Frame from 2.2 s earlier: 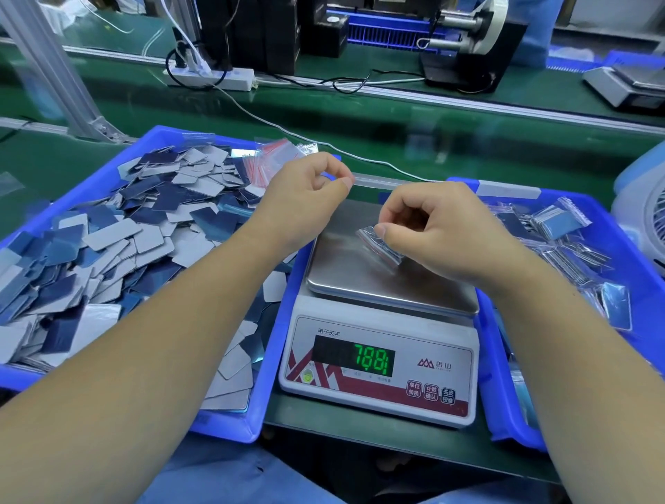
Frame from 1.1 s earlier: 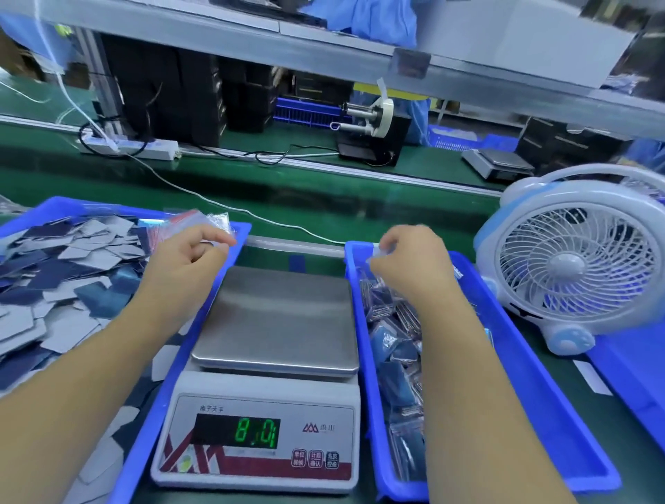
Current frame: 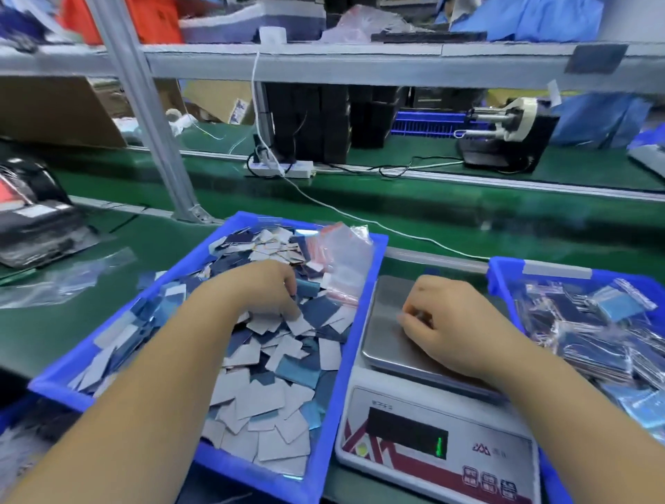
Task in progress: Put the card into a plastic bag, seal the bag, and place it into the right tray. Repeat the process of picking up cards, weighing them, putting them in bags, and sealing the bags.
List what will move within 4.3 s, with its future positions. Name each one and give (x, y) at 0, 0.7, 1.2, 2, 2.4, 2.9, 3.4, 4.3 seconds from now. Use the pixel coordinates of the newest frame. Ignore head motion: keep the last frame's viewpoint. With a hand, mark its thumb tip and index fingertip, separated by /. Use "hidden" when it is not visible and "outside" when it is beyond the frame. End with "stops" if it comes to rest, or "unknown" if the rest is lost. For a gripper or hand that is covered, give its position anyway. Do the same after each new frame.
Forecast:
left hand: (297, 313)/(292, 296) (328, 335)/(334, 301) (327, 309)/(332, 292) (294, 231)/(300, 268) (268, 219)/(281, 255) (255, 216)/(269, 248) (234, 207)/(250, 237) (227, 203)/(243, 233)
right hand: (397, 314)/(411, 328) (411, 308)/(418, 321) (412, 307)/(419, 321) (369, 321)/(371, 325) (286, 318)/(311, 319) (250, 318)/(280, 317) (234, 319)/(253, 317) (220, 332)/(237, 314)

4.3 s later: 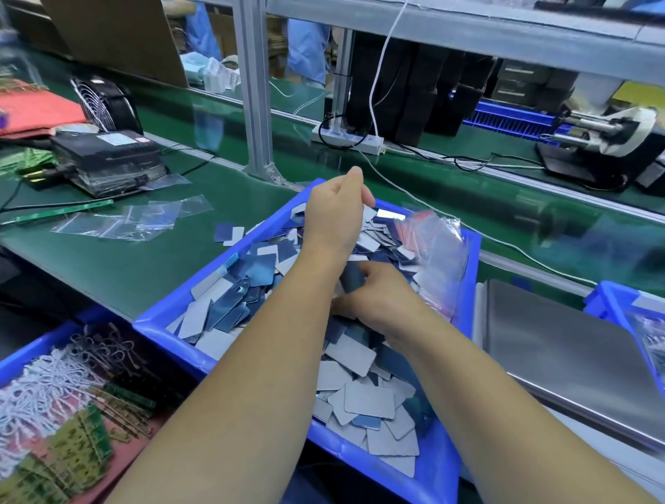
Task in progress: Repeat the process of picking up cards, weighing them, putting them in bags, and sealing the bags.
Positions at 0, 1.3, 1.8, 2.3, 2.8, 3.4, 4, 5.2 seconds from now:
bunch of blue and white cards: (351, 279) (536, 321) (542, 332) stops
single blue card: hidden hidden hidden hidden hidden hidden (540, 353) (567, 346)
left hand: (356, 170)/(372, 207) (560, 352)/(547, 313) (562, 332)/(564, 305) (537, 307)/(551, 299) (450, 275)/(461, 279) (401, 412)/(421, 373) (562, 347)/(568, 329) (571, 311)/(543, 274)
right hand: (325, 307)/(338, 290) (542, 321)/(558, 294) (545, 329)/(550, 283) (602, 335)/(573, 304) (615, 322)/(603, 310) (600, 320)/(589, 318) (609, 316)/(605, 314) (614, 311)/(619, 304)

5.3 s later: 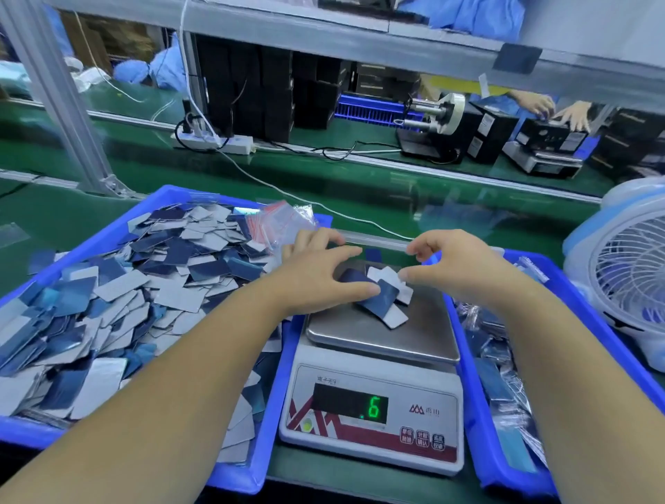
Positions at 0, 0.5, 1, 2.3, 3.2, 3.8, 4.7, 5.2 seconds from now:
bunch of blue and white cards: (381, 292) (376, 297) (379, 297) (384, 285) (406, 266) (407, 263) (422, 243) (421, 246)
left hand: (377, 286)/(365, 247) (380, 313)/(370, 266) (385, 322)/(374, 270) (384, 309)/(389, 250) (374, 307)/(347, 281) (335, 275)/(347, 261) (387, 305)/(398, 299) (377, 305)/(387, 284)
right hand: (397, 271)/(405, 255) (379, 305)/(397, 284) (382, 307)/(379, 287) (380, 295)/(382, 282) (402, 269)/(400, 256) (404, 266)/(402, 251) (424, 244)/(425, 231) (421, 247)/(420, 232)

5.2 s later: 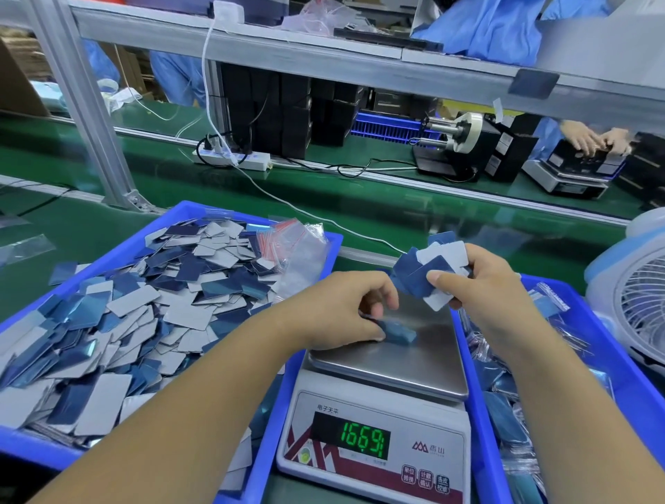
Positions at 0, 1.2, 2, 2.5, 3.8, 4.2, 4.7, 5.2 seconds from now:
bunch of blue and white cards: (430, 270) (384, 283) (384, 293) (380, 297) (385, 298) (382, 297) (386, 304) (384, 305)
left hand: (382, 331)/(393, 311) (372, 301)/(390, 270) (375, 311)/(392, 270) (374, 307)/(389, 263) (376, 310)/(402, 255) (379, 310)/(389, 257) (381, 308)/(396, 276) (377, 315)/(392, 256)
right hand: (430, 273)/(429, 258) (383, 301)/(389, 278) (409, 286)/(406, 278) (425, 277)/(418, 262) (396, 276)/(393, 282) (398, 289)/(389, 284) (408, 295)/(396, 280) (382, 320)/(389, 305)

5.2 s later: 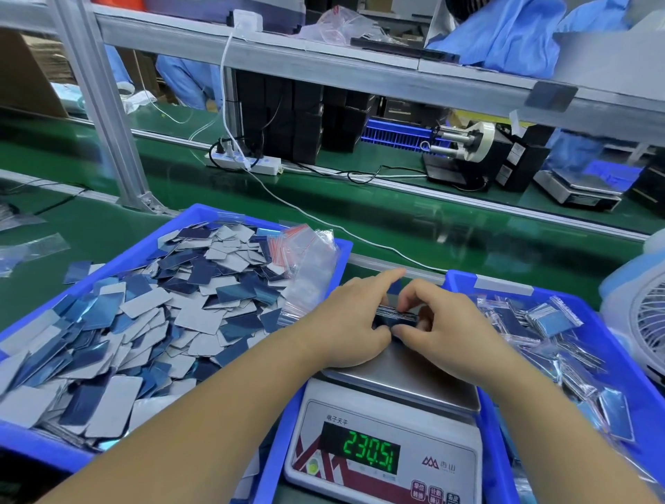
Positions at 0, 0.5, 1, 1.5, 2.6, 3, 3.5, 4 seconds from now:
bunch of blue and white cards: (395, 315) (399, 316) (400, 311) (403, 289) (390, 305) (387, 296) (385, 334) (392, 312)
left hand: (387, 325)/(404, 265) (378, 314)/(407, 261) (378, 307)/(405, 257) (384, 273)/(391, 255) (411, 299)/(427, 284) (408, 305)/(422, 278) (384, 363)/(421, 317) (311, 273)/(297, 270)
right hand: (392, 330)/(401, 316) (387, 329)/(381, 310) (386, 323)/(380, 308) (394, 302)/(393, 285) (378, 338)/(373, 274) (377, 327)/(375, 269) (394, 343)/(382, 315) (400, 319)/(401, 298)

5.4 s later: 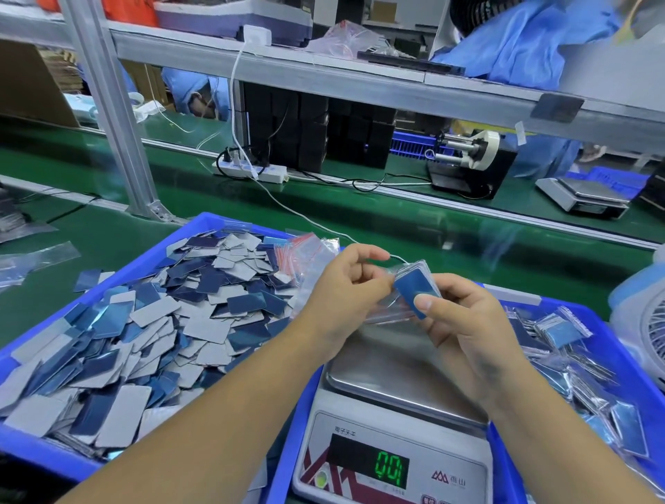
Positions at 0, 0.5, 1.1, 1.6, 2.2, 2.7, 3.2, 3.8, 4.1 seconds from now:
bunch of blue and white cards: (417, 289) (445, 275) (421, 288) (409, 306) (400, 320) (407, 296) (412, 292) (403, 299) (394, 286)
small clear zip bag: (389, 298) (402, 285) (381, 274) (341, 259) (361, 302) (344, 257) (357, 265) (370, 272) (351, 258)
left hand: (397, 280)/(389, 258) (411, 278)/(410, 325) (402, 322)/(400, 326) (379, 282)/(369, 296) (379, 285)/(354, 301) (381, 269)/(382, 278) (390, 277)/(393, 284) (397, 304)/(402, 295) (389, 286)/(383, 273)
right hand: (415, 305)/(409, 285) (440, 290)/(440, 270) (414, 304)/(415, 285) (403, 320)/(409, 308) (394, 333)/(390, 319) (405, 311)/(400, 290) (406, 305)/(406, 281) (398, 315)/(394, 298) (404, 303)/(407, 286)

